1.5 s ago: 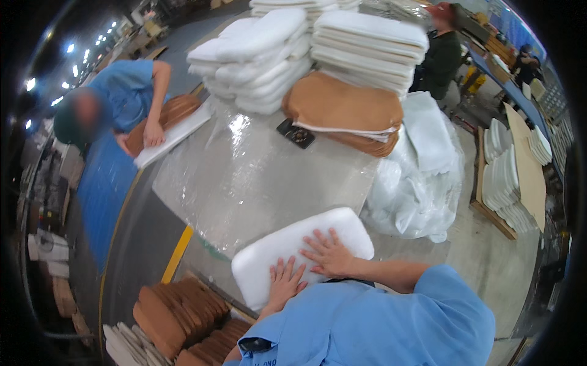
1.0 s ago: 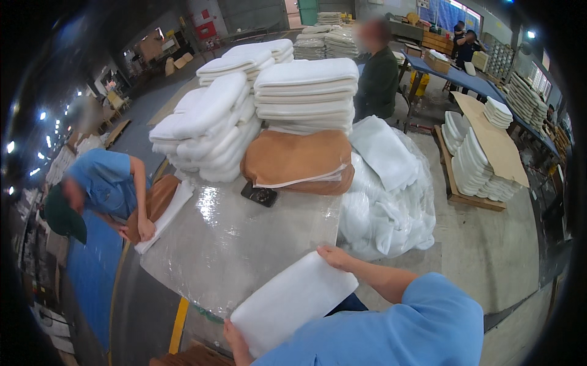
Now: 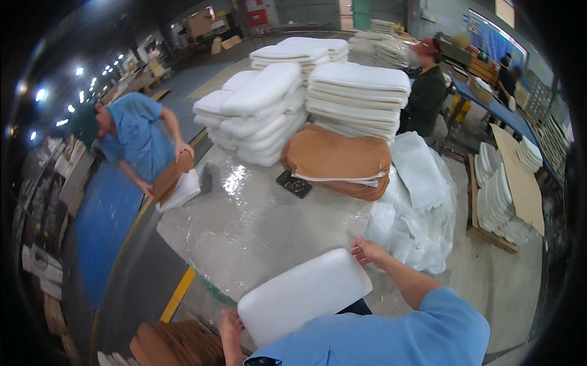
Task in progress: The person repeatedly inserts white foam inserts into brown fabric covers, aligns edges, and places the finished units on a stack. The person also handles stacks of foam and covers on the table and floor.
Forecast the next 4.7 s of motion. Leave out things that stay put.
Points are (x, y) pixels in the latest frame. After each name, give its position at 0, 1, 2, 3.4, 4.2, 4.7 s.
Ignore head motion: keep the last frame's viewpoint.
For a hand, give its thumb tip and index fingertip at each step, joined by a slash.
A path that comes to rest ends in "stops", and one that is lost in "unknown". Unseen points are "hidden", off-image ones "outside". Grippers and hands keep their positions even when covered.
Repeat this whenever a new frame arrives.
white foam insert: (305, 295) (291, 276) (297, 277) (292, 283) (290, 288) (287, 288)
brown fabric cover: (337, 154) (337, 154) (337, 154) (336, 215) (300, 184) (253, 189)
left hand: (223, 310)/(236, 310) (213, 286)/(214, 284) (312, 284)/(305, 264) (312, 286)/(309, 265) (314, 287)/(312, 267) (309, 280)/(311, 267)
right hand: (355, 237)/(351, 248) (352, 242)/(346, 252) (373, 165)/(371, 162) (342, 222)/(337, 216) (319, 154)/(310, 147) (294, 163)/(285, 156)

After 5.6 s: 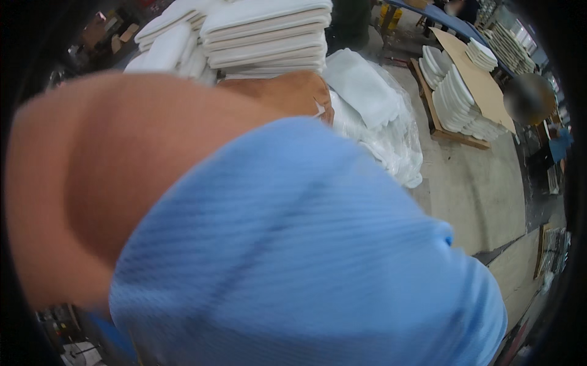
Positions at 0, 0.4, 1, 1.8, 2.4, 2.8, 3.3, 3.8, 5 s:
white foam insert: (266, 289) (256, 303) (292, 270) (291, 256) (290, 269) (286, 272) stops
brown fabric cover: hidden hidden (234, 232) (240, 232) (309, 232) (331, 234) (312, 246) (292, 227) (298, 252)
left hand: (286, 274)/(276, 258) (288, 272)/(277, 255) (290, 272)/(283, 254) (292, 275)/(292, 260) (297, 296)/(304, 283) (296, 305)/(298, 282) (260, 238)/(261, 225) (231, 229)/(227, 224) (267, 297)/(283, 262)
right hand: (91, 261)/(88, 261) (79, 231)/(75, 231) (214, 209)/(212, 199) (244, 215)/(248, 204) (329, 209)/(326, 203) (347, 215)/(342, 206) (371, 227)/(366, 221) (351, 201)/(346, 191) (340, 216)/(331, 210)

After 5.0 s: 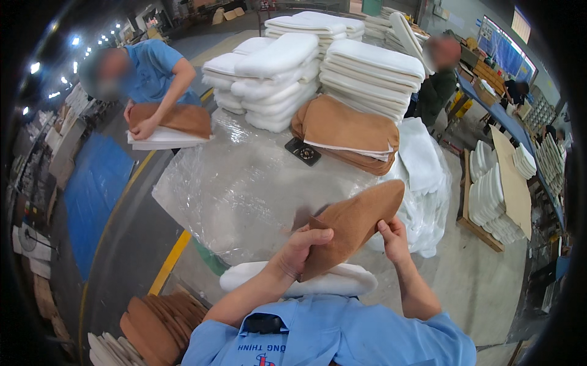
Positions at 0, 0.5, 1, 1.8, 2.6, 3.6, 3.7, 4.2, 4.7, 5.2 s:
brown fabric cover: (350, 226) (363, 228) (382, 280) (314, 283) (276, 258) (292, 279) (286, 274) (288, 262) (277, 269) (279, 287)
left hand: (331, 232)/(345, 220) (342, 215)/(357, 201) (294, 268)/(327, 261) (248, 281)/(265, 275) (220, 275)/(225, 273) (243, 285)/(244, 276) (241, 282)/(241, 273) (241, 277)/(239, 267) (240, 276)/(238, 266) (240, 280)/(243, 272)
right hand: (383, 219)/(377, 214) (405, 214)/(400, 210) (441, 239)/(442, 242) (274, 289)/(279, 288) (254, 239)/(257, 242) (369, 275)/(352, 255) (371, 300)/(365, 277) (343, 262)/(358, 261) (354, 277)/(358, 278) (359, 299)/(352, 293)

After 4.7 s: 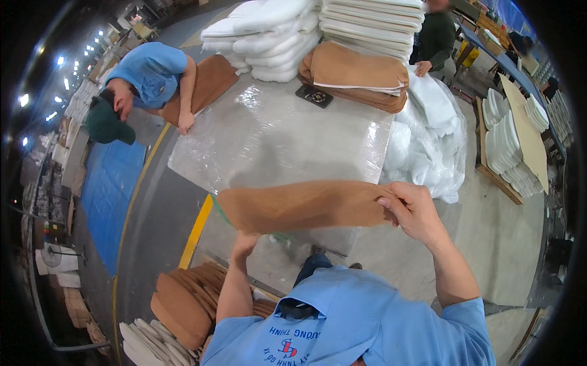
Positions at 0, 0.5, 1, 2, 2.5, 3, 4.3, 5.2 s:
brown fabric cover: (303, 206) (307, 228) (308, 215) (318, 219) (317, 228) (316, 227) (319, 231) (332, 222)
left hand: (266, 225)/(263, 216) (266, 230)/(268, 223) (243, 201)/(247, 196) (277, 190)/(284, 190) (287, 196)/(290, 197) (287, 199)/(286, 198) (268, 212)/(273, 210) (304, 188)/(314, 175)
right hand: (385, 198)/(388, 201) (392, 225)/(384, 219) (383, 241)/(376, 229) (387, 243)/(384, 232) (385, 260)/(379, 253) (379, 262)/(372, 253) (312, 210)/(310, 210) (339, 196)/(341, 191)

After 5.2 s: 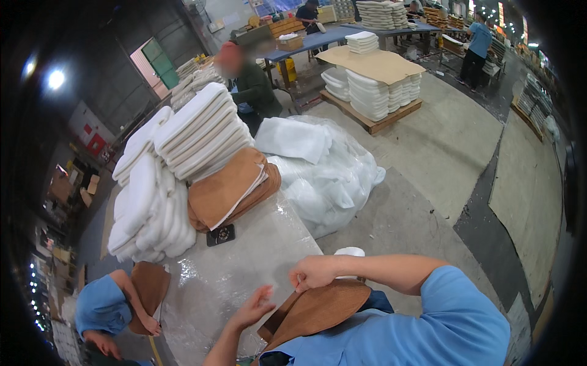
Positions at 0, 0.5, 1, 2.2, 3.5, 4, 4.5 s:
brown fabric cover: (314, 310) (319, 309) (330, 316) (324, 306) (323, 313) stops
left hand: (277, 306)/(274, 290) (301, 291)/(305, 295) (318, 301)/(323, 304) (313, 274)/(315, 279) (345, 290)/(339, 287) (351, 285)/(344, 290) (348, 296)/(342, 293)
right hand: (299, 293)/(297, 287) (328, 286)/(329, 288) (343, 310)/(337, 311) (349, 303)/(356, 297) (344, 296)/(353, 292) (349, 299)/(354, 296) (348, 297)/(357, 296)

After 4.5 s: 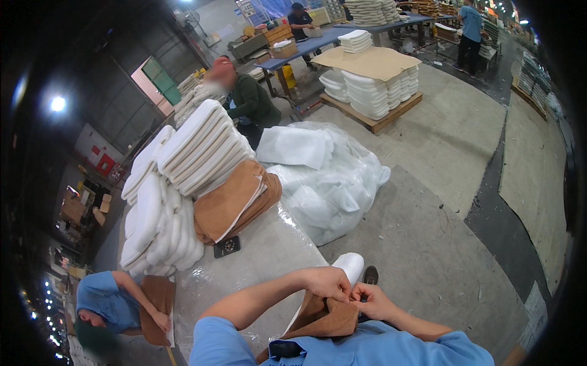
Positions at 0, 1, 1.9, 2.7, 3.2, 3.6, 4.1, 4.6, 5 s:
brown fabric cover: (325, 318) (322, 319) (311, 319) (311, 320) (313, 324) (309, 323) (307, 316) (302, 316) (302, 315)
right hand: (347, 303)/(357, 301) (350, 300)/(352, 296) (335, 312)/(338, 312) (342, 311)/(337, 297) (349, 312)/(342, 306) (342, 310)/(336, 306) (344, 307)/(343, 304) (346, 304)/(347, 303) (343, 301)/(339, 305)

